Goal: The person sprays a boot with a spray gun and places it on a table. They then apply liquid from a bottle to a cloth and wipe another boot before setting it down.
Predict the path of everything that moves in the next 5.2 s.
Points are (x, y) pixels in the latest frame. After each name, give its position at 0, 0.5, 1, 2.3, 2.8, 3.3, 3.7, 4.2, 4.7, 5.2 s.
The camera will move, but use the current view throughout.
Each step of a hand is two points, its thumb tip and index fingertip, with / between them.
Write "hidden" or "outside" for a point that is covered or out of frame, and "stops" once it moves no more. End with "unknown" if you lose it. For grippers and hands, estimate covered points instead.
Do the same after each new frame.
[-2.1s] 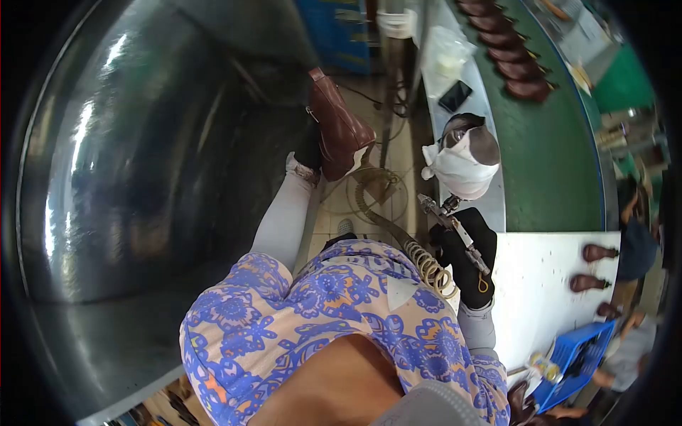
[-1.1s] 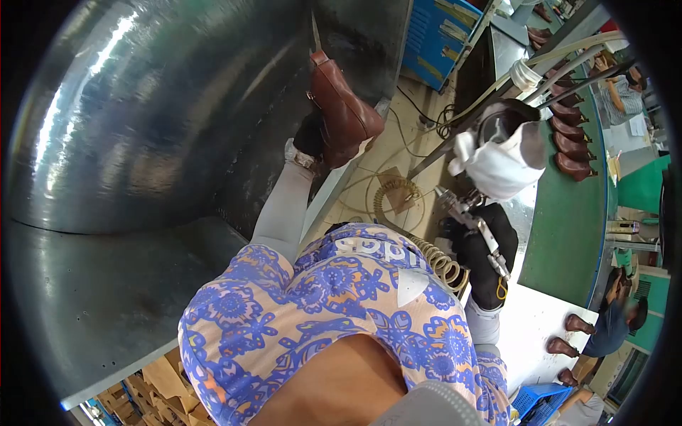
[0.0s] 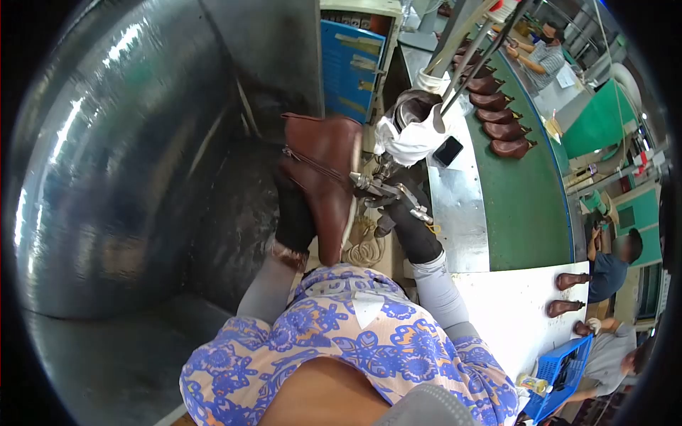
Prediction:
brown leather ankle boot: (324, 176) (314, 187) (243, 122) (218, 114) (212, 112) (206, 132) (209, 151) (193, 134) (171, 128) (173, 124)
spray gun with cloth-wrapped cup: (392, 165) (392, 177) (381, 189) (374, 174) (355, 166) (354, 181) (354, 187) (345, 186) (341, 160) (346, 166)
left hand: (277, 170)/(325, 158) (286, 183)/(359, 195) (209, 126)/(216, 109) (184, 128)/(206, 102) (182, 130)/(205, 102) (179, 128)/(203, 105) (193, 144)/(218, 124) (156, 130)/(179, 108) (132, 125)/(140, 107) (135, 118)/(135, 102)
right hand: (393, 211)/(384, 194) (392, 209)/(380, 193) (373, 218)/(369, 211) (367, 202)/(365, 204) (349, 195)/(350, 193) (357, 209)/(354, 196) (367, 209)/(359, 192) (358, 217)/(361, 202) (342, 199)/(348, 184) (348, 209)/(354, 189)

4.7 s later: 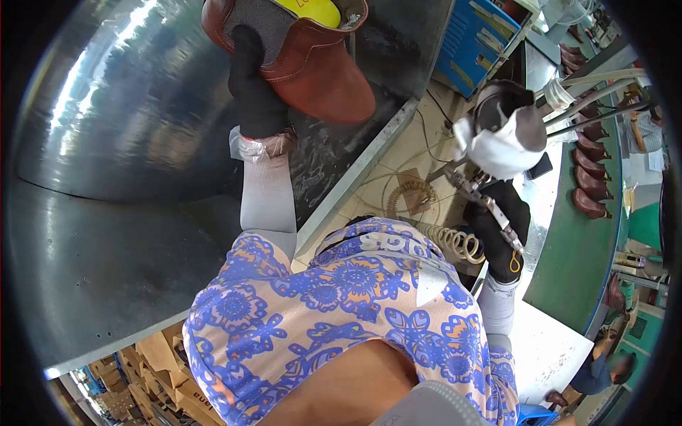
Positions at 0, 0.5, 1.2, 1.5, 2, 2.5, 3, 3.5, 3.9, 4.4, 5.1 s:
brown leather ankle boot: (298, 55) (305, 53) (360, 37) (435, 40) (545, 178) (544, 319) (566, 359) stops
spray gun with cloth-wrapped cup: (485, 176) (485, 184) (513, 200) (526, 235) (569, 331) (541, 384) (534, 384) (537, 380) (517, 362) (533, 289) (532, 242)
left hand: (233, 35)/(247, 14) (241, 27)/(239, 6) (292, 9)/outside outside (545, 134)/(560, 141) (563, 314)/(550, 329) (561, 349)/(545, 370) (521, 329)/(509, 351) (519, 284)/(503, 300) (487, 283)/(497, 283) (509, 230)/(511, 224)
right hand: (468, 216)/(481, 205) (468, 226)/(483, 211) (489, 239)/(504, 228) (504, 269)/(522, 256) (557, 343)/(553, 337) (529, 380)/(525, 376) (518, 376)/(516, 371) (523, 373)/(523, 369) (515, 351)/(513, 347) (522, 275)/(521, 279) (495, 352)/(495, 358)

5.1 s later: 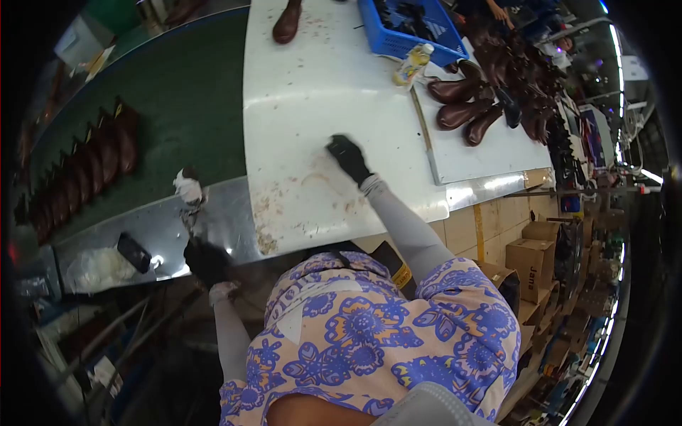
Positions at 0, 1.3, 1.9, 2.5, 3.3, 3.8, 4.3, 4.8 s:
plastic bottle with yellow label: (412, 65) (290, 122) (287, 125) (287, 125) (296, 115) (326, 81) (408, 63) (409, 57)
white wiping cloth: hidden (411, 71) (281, 109) (326, 89) (334, 137) (385, 97) (431, 65) (434, 63)
left hand: (203, 243)/(197, 243) (303, 146)/(277, 114) (281, 95)/(279, 82) (273, 114)/(274, 93) (314, 126)/(315, 116) (346, 116)/(343, 111) outside (294, 4)/outside
right hand: (327, 149)/(333, 139) (398, 72)/(417, 63) (290, 93)/(286, 93) (315, 70)/(312, 62) (338, 114)/(342, 105) (348, 120)/(353, 106) (417, 58)/(425, 51) (417, 52)/(424, 39)

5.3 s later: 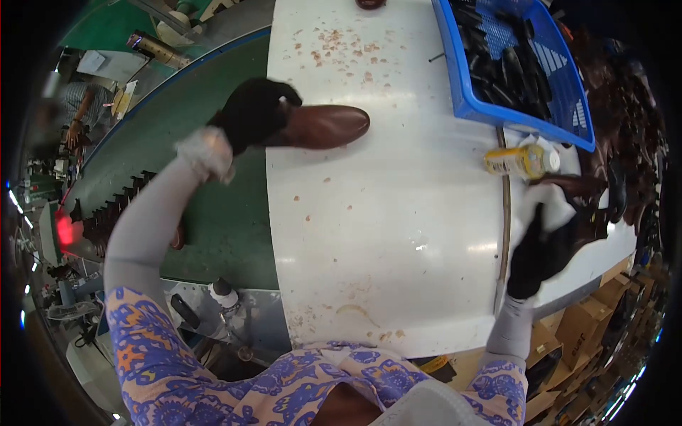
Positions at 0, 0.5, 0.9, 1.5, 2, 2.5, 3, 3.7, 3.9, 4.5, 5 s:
brown leather ankle boot: (311, 126) (325, 220) (324, 219) (326, 219) (314, 231) (314, 231) (321, 215) (374, 333) (327, 332) (241, 320) (250, 310)
white wiping cloth: (547, 206) (375, 208) (351, 169) (368, 192) (487, 218) (487, 218) (487, 218) (487, 218) (487, 218) (445, 194) (355, 333)
left hand: (286, 108)/(295, 104) (312, 254)/(294, 231) (313, 255)/(292, 227) (312, 255)/(293, 228) (300, 281)/(265, 253) (270, 329)/(235, 313) (278, 342)/(250, 327) (328, 354)/(326, 327) (315, 349)/(327, 323) (203, 334)/(218, 303) (213, 338)/(222, 314)
right hand: (536, 204)/(549, 195) (378, 225)/(376, 204) (361, 193)/(350, 173) (371, 214)/(367, 197) (485, 246)/(496, 232) (298, 300)/(265, 269) (267, 275)/(252, 258) (348, 366)/(380, 335) (319, 383)/(338, 350) (417, 191)/(435, 176) (360, 355)/(352, 342)

